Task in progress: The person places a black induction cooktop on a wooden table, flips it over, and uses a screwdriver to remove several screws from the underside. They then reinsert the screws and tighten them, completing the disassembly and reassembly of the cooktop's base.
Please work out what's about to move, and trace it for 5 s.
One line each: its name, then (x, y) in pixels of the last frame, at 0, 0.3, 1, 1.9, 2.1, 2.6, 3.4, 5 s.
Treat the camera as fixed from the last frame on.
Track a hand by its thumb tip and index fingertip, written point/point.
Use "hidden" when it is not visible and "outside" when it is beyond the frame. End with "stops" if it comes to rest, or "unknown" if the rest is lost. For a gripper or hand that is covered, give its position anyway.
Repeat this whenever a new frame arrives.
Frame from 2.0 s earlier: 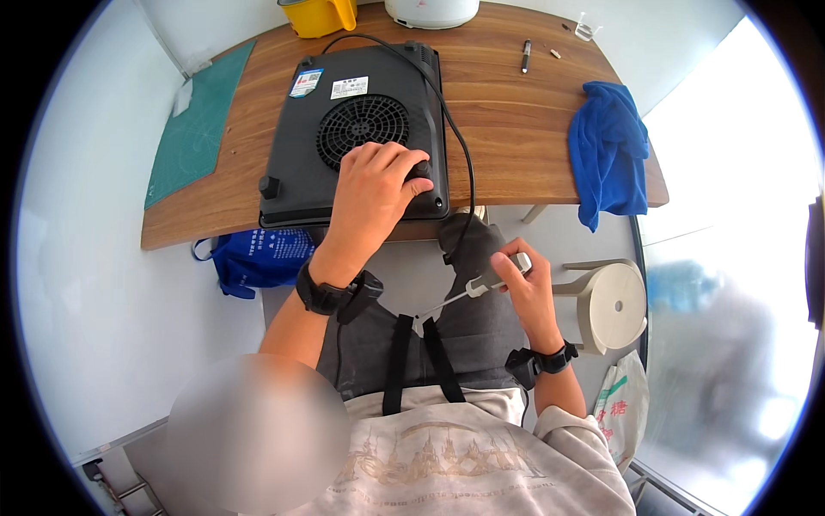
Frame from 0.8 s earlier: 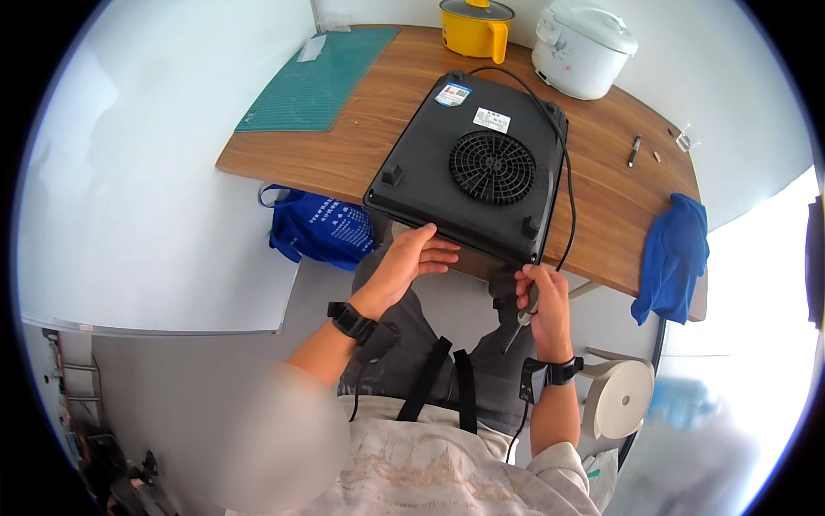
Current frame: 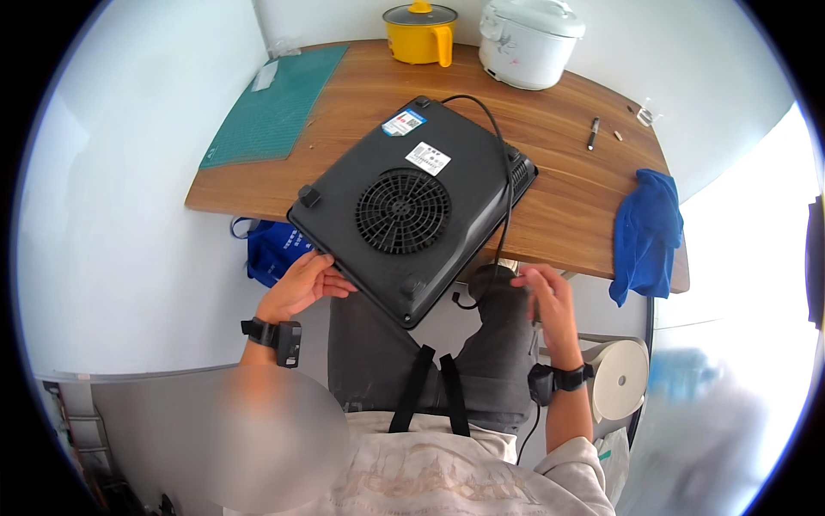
black induction cooktop: (412, 204) (417, 205) (434, 215) (450, 205) (445, 196) (448, 195) (473, 184) (473, 185)
gray and white screwdriver: (536, 322) (504, 303) (482, 331) (486, 337) (509, 332) (515, 337) (465, 338) (447, 323)
small metal screw: (316, 121) (316, 121) (316, 121) (316, 121) (316, 121) (316, 121) hidden (424, 272)
left hand: (329, 255)/(347, 258) (322, 251)/(339, 256) (322, 232)/(320, 236) (361, 279)/(373, 281) (352, 254)/(365, 267) (350, 233)/(341, 242) (342, 133)/(337, 133) (418, 271)/(419, 259)
right hand: (531, 267)/(519, 270) (508, 239)/(485, 254) (481, 276)/(473, 302) (498, 281)/(475, 307) (530, 275)/(506, 296) (524, 287)/(505, 303) (456, 292)/(448, 309) (428, 279)/(426, 301)

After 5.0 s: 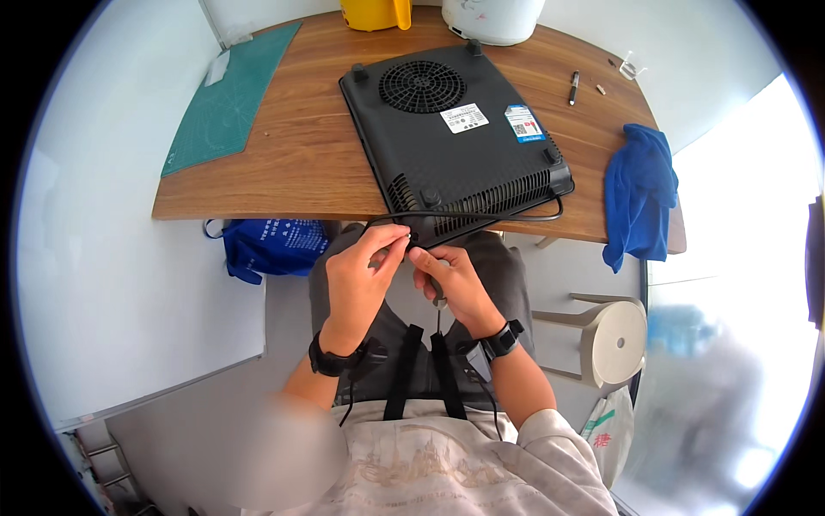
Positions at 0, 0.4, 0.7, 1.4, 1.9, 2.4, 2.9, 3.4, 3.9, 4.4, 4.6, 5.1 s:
gray and white screwdriver: (440, 297) (440, 298) (439, 298) (438, 298) (439, 299) (440, 299) (439, 299) (445, 294) (471, 307) (512, 299) (520, 283) (506, 282)
left hand: (401, 241)/(401, 228) (405, 247)/(411, 233) (407, 244)/(410, 232) (397, 249)/(413, 237) (404, 243)/(409, 237) (401, 246)/(408, 239) (403, 251)/(409, 238) (404, 251)/(406, 242) (406, 250)/(410, 241) (407, 245)/(404, 234) (408, 245)/(406, 235) (408, 253)/(413, 243)
right hand: (412, 250)/(413, 275) (412, 251)/(411, 274) (411, 249)/(412, 274) (411, 250)/(410, 273) (412, 250)/(409, 272) (411, 251)/(410, 273) (411, 251)/(409, 273) (426, 282)/(425, 267) (461, 323)/(464, 295) (510, 311)/(539, 277) (534, 306)/(562, 278) (526, 310)/(537, 294)

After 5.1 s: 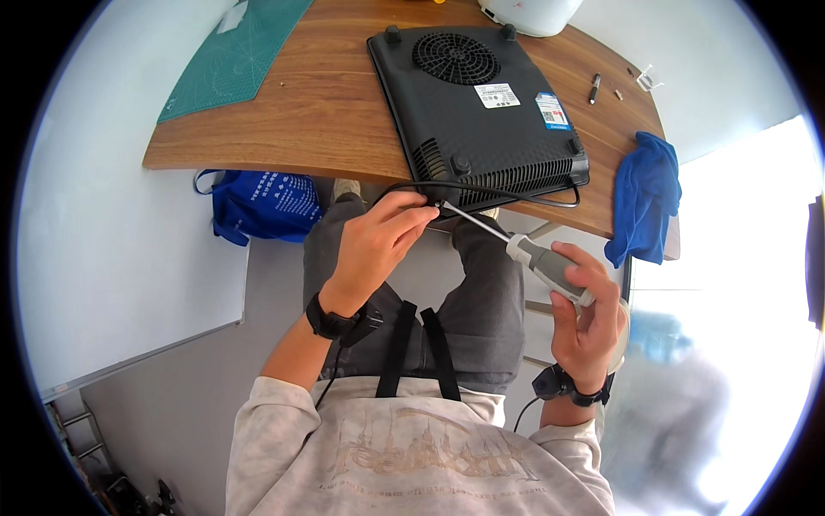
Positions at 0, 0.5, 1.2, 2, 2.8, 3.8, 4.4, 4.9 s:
gray and white screwdriver: (532, 258) (520, 260) (493, 218) (466, 168) (467, 170) (456, 174) (465, 178) (488, 181)
left hand: (423, 221)/(432, 210) (423, 221)/(433, 210) (424, 221)/(432, 212) (427, 220)/(437, 199) (446, 196)/(449, 184) (432, 186)/(447, 179) (451, 200)/(460, 181) (446, 196)/(451, 180)
right hand: (548, 289)/(564, 273) (541, 290)/(545, 280) (536, 245)/(510, 220) (441, 152)/(498, 135) (493, 171)/(468, 119) (483, 165)/(459, 124) (432, 166)/(506, 153) (504, 185)/(498, 141)

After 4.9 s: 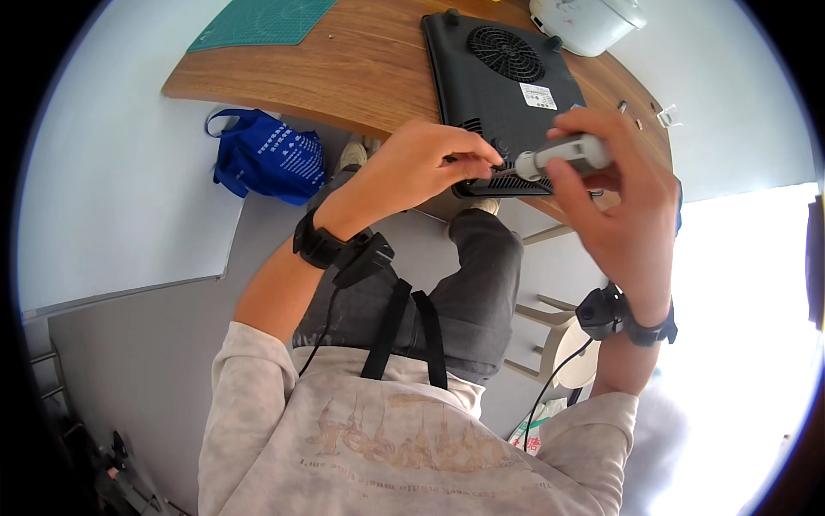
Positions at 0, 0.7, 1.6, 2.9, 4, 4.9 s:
black induction cooktop: (508, 103) (516, 108) (524, 113) (517, 108) (523, 112) (517, 109)
gray and white screwdriver: (544, 161) (597, 278) (491, 265) (492, 251) (498, 265) (536, 219)
left hand: (483, 174)/(489, 160) (476, 183)/(515, 154) (502, 154)/(501, 138) (481, 160)/(494, 143) (476, 161)/(498, 141) (458, 166)/(502, 143)
right hand: (556, 169)/(562, 129) (623, 253)/(625, 244) (491, 200)/(474, 205) (497, 191)/(485, 205) (504, 266)/(514, 235) (550, 252)/(560, 243)

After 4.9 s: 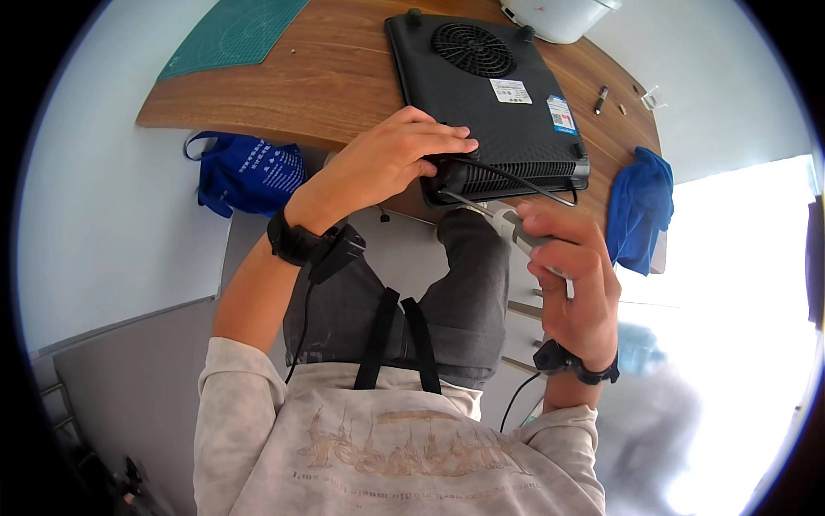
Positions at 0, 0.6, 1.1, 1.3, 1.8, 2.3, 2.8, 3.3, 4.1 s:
black induction cooktop: (487, 107) (484, 107) (479, 97) (478, 105) (476, 103) (472, 100) (475, 92) (478, 89) (485, 101)
gray and white screwdriver: (511, 227) (474, 216) (453, 179) (462, 164) (472, 152) (485, 151) (506, 172) (531, 170) (555, 172)
left hand: (430, 174)/(474, 145) (430, 173)/(472, 145) (434, 169)/(456, 145) (433, 168)/(464, 143) (437, 168)/(453, 146) (439, 171)/(470, 143) (448, 174)/(482, 150) (446, 173)/(482, 147) (354, 87)/(368, 73)
right hand: (529, 259)/(536, 251) (496, 257)/(490, 237) (460, 198)/(426, 133) (461, 175)/(454, 124) (482, 126)/(482, 101) (511, 147)/(492, 105) (511, 183)/(526, 132) (546, 174)/(559, 133) (572, 181)/(573, 137)

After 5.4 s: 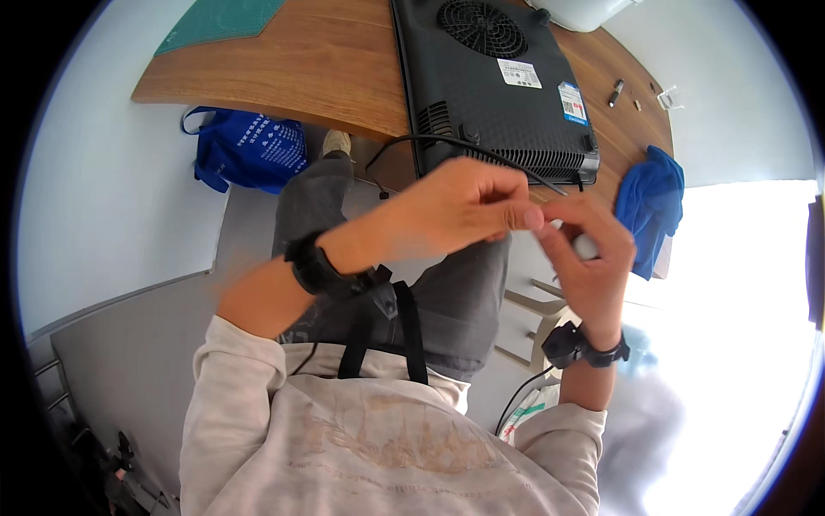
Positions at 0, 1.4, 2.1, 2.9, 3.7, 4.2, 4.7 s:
black induction cooktop: (495, 90) (474, 85) (456, 80) (457, 78) (454, 77) (455, 72) (446, 73)
gray and white screwdriver: (567, 237) (608, 268) (566, 216) (573, 206) (586, 198) (593, 201) (558, 248)
small metal screw: hidden (605, 214) (529, 191) (544, 184) (562, 177) (568, 178) (561, 177)
left hand: (537, 215)/(505, 228) (347, 146)/(356, 162) (314, 129)/(325, 147) (312, 131)/(323, 151) (319, 131)/(331, 153) (312, 132)/(318, 149) (326, 134)/(325, 143)
right hand: (537, 226)/(543, 210) (607, 220)/(609, 219) (538, 200)/(542, 188) (550, 192)/(554, 182) (568, 186)/(572, 174) (576, 190)/(585, 181) (575, 248)/(575, 225)

